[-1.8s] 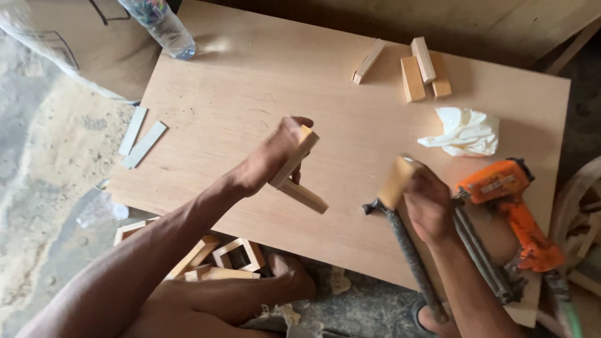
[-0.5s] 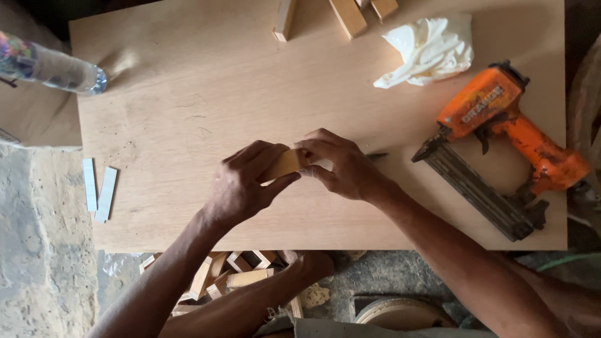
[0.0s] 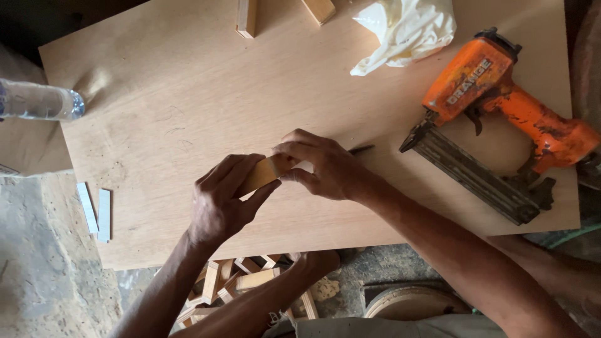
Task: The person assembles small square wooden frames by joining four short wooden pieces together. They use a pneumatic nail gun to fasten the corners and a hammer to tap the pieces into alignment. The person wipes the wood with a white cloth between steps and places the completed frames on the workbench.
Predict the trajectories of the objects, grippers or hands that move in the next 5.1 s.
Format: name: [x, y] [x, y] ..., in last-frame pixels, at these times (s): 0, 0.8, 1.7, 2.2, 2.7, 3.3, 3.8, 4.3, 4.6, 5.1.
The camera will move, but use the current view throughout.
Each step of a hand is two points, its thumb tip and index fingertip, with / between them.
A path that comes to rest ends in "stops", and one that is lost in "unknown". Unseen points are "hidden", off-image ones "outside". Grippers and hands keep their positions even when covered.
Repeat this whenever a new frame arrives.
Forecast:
small wooden frame assembly: [260, 175] [259, 174] [260, 175] [250, 184] [268, 174] [260, 168] [258, 165] stops
short wooden piece: [284, 163] [283, 161] [288, 156] [289, 167] [290, 176] [280, 173] [275, 172] stops
orange pneumatic nail gun: [484, 99] [484, 99] [484, 99] [484, 99] [484, 99] [463, 59] [222, 177] [225, 178] [179, 228] [141, 260]
left hand: [276, 183]/[260, 159] [279, 177]/[263, 158] [275, 179]/[259, 157] [258, 191]/[213, 137] [267, 186]/[209, 156] [256, 179]/[200, 160] [251, 177]/[199, 161] stops
right hand: [282, 179]/[273, 151] [282, 176]/[274, 150] [279, 177]/[268, 134] [266, 182]/[280, 142] [481, 103]/[483, 89] [481, 99]/[495, 85] [303, 162]/[308, 146] [342, 141]/[352, 136] [311, 162]/[314, 158] [301, 160]/[296, 148]

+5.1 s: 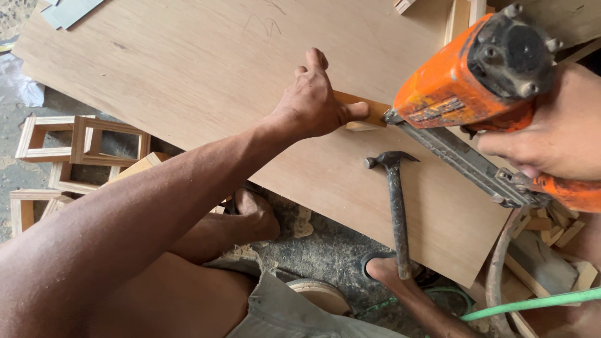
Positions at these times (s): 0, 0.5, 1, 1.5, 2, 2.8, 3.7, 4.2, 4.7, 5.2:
small wooden frame assembly: [359, 110] [357, 106] [345, 85] [330, 106] [377, 213] [391, 254] [360, 162] [369, 157] [366, 137] [358, 138]
short wooden piece: [360, 126] [359, 124] [363, 104] [344, 121] hidden hidden hidden hidden hidden hidden
short wooden piece: [457, 21] [457, 21] [457, 21] [457, 21] [457, 21] [457, 21] [457, 21] [464, 64] [576, 143] outside
orange pneumatic nail gun: [484, 99] [487, 93] [541, 167] outside stops
white plastic glue bag: [471, 121] [471, 121] [471, 121] [471, 121] [474, 127] [453, 185] [491, 175] [499, 123] stops
left hand: [367, 115]/[320, 60] [366, 112]/[319, 57] [306, 50]/[284, 2] [295, 110]/[367, 102] [383, 260]/[389, 148] [377, 303]/[400, 186] [366, 203]/[371, 109] [355, 185]/[377, 124] [341, 159]/[347, 132] [337, 144]/[343, 113]
right hand: [476, 143]/[478, 133] [480, 137]/[488, 127] [513, 176]/[517, 166] [491, 213]/[502, 210] [470, 146]/[468, 136] [468, 226]/[468, 219] [509, 148]/[503, 148] [437, 84]/[459, 81] [535, 166]/[502, 141] [521, 204]/[529, 178]

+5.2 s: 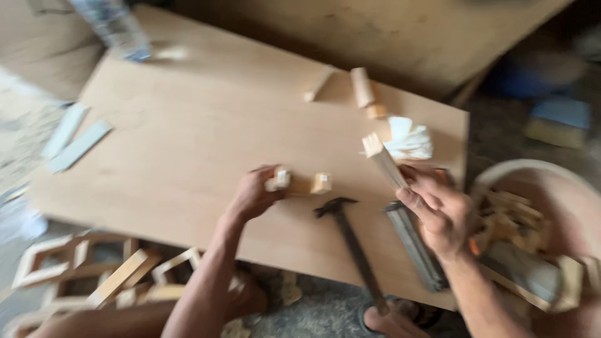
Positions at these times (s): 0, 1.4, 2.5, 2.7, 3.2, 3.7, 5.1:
small wooden frame assembly: [300, 184] [301, 192] [327, 183] [326, 182] [323, 181] [325, 181] [309, 185]
short wooden piece: [387, 164] [306, 174] [309, 173] [307, 174] [303, 174] [305, 176] [307, 171]
orange pneumatic nail gun: [430, 230] [430, 230] [430, 230] [430, 230] [430, 230] [430, 230] [448, 196]
left hand: [287, 194]/[283, 169] [290, 196]/[290, 171] [320, 192]/[331, 164] [323, 190]/[327, 164] [323, 191]/[326, 162] [326, 189]/[326, 164] [316, 177]/[277, 128]
right hand: [401, 192]/[398, 172] [325, 189]/[332, 180] [311, 194]/[322, 174] [311, 195]/[322, 173] [309, 195]/[321, 171] [312, 195]/[321, 173] [453, 219]/[457, 211]

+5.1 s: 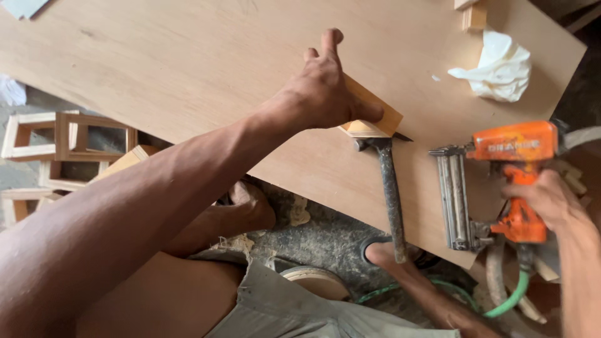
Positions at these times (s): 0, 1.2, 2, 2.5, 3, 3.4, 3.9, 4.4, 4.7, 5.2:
small wooden frame assembly: [366, 124] [373, 117] [341, 134] [328, 132] [317, 105] [318, 105] [316, 105] [319, 110] [337, 110] [315, 105]
short wooden piece: [371, 106] [376, 97] [350, 126] [324, 126] [316, 99] [319, 98] [315, 98] [319, 103] [332, 103] [326, 103]
orange pneumatic nail gun: [515, 161] [523, 89] [494, 167] [517, 174] stops
left hand: [380, 116]/[338, 32] [388, 111]/[340, 28] [392, 141]/[287, 102] [309, 138]/[335, 108] [341, 127]/[358, 88] [340, 123]/[356, 85] [339, 123]/[354, 85] [339, 126]/[357, 88] [339, 127]/[355, 90] [345, 125]/[355, 72]
right hand: [505, 186]/[511, 177] [531, 150]/[525, 131] [495, 187]/[493, 179] [384, 175]/[423, 106] [313, 129]/[325, 97] [321, 123]/[330, 97] [324, 122]/[327, 96] [324, 128]/[331, 99] [342, 129]/[349, 82] [343, 104]/[351, 89]

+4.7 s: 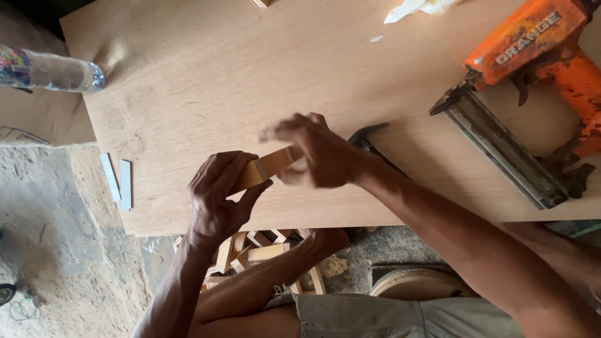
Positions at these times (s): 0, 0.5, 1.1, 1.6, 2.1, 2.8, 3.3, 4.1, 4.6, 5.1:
small wooden frame assembly: [265, 167] [246, 177] [250, 174] [255, 171] [249, 169] [251, 159] [253, 158] [244, 185] [182, 190] hidden
short wooden piece: [244, 177] [243, 178] [247, 176] [248, 173] [241, 172] [242, 159] [244, 159] hidden hidden hidden
orange pneumatic nail gun: [535, 60] [535, 60] [535, 60] [535, 60] [459, 12] [184, 193] [147, 232] [435, 125] [417, 173] [384, 264]
left hand: [269, 182]/[251, 157] [262, 186]/[240, 148] [252, 181]/[217, 181] [249, 178]/[216, 176] [240, 176]/[209, 177] [244, 162]/[212, 170] [247, 161]/[215, 170] [204, 185]/[163, 224] [223, 169]/[164, 171] unknown
right hand: [273, 181]/[260, 140] [253, 171]/[273, 137] [268, 172]/[279, 128] [521, 86]/[535, 54] [493, 75]/[479, 59] [296, 126]/[281, 116] [303, 115]/[281, 104] [500, 66]/[486, 58] [420, 35]/[425, 27] [440, 18]/outside

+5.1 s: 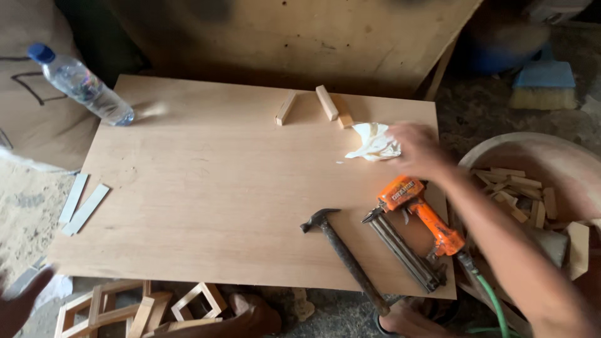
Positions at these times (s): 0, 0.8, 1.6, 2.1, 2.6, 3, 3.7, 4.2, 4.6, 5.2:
short wooden piece: [285, 108] [302, 125] [280, 234] [257, 209] [285, 193] [298, 191] [281, 163] [300, 161] [296, 181] [312, 190]
short wooden piece: [327, 102] [327, 102] [327, 102] [327, 102] [327, 102] [348, 116] [271, 210] [212, 226] [235, 233] [260, 239]
white plastic glue bag: [375, 143] [402, 153] [328, 212] [378, 180] [400, 146] stops
right hand: [394, 159]/[391, 133] [410, 136]/[405, 138] [331, 235]/[322, 223] [369, 163]/[368, 156] [344, 137]/[353, 124] [349, 122]/[350, 123] [292, 220]/[289, 213] [317, 165]/[313, 167] [319, 202]/[326, 189] [330, 210]/[354, 203]

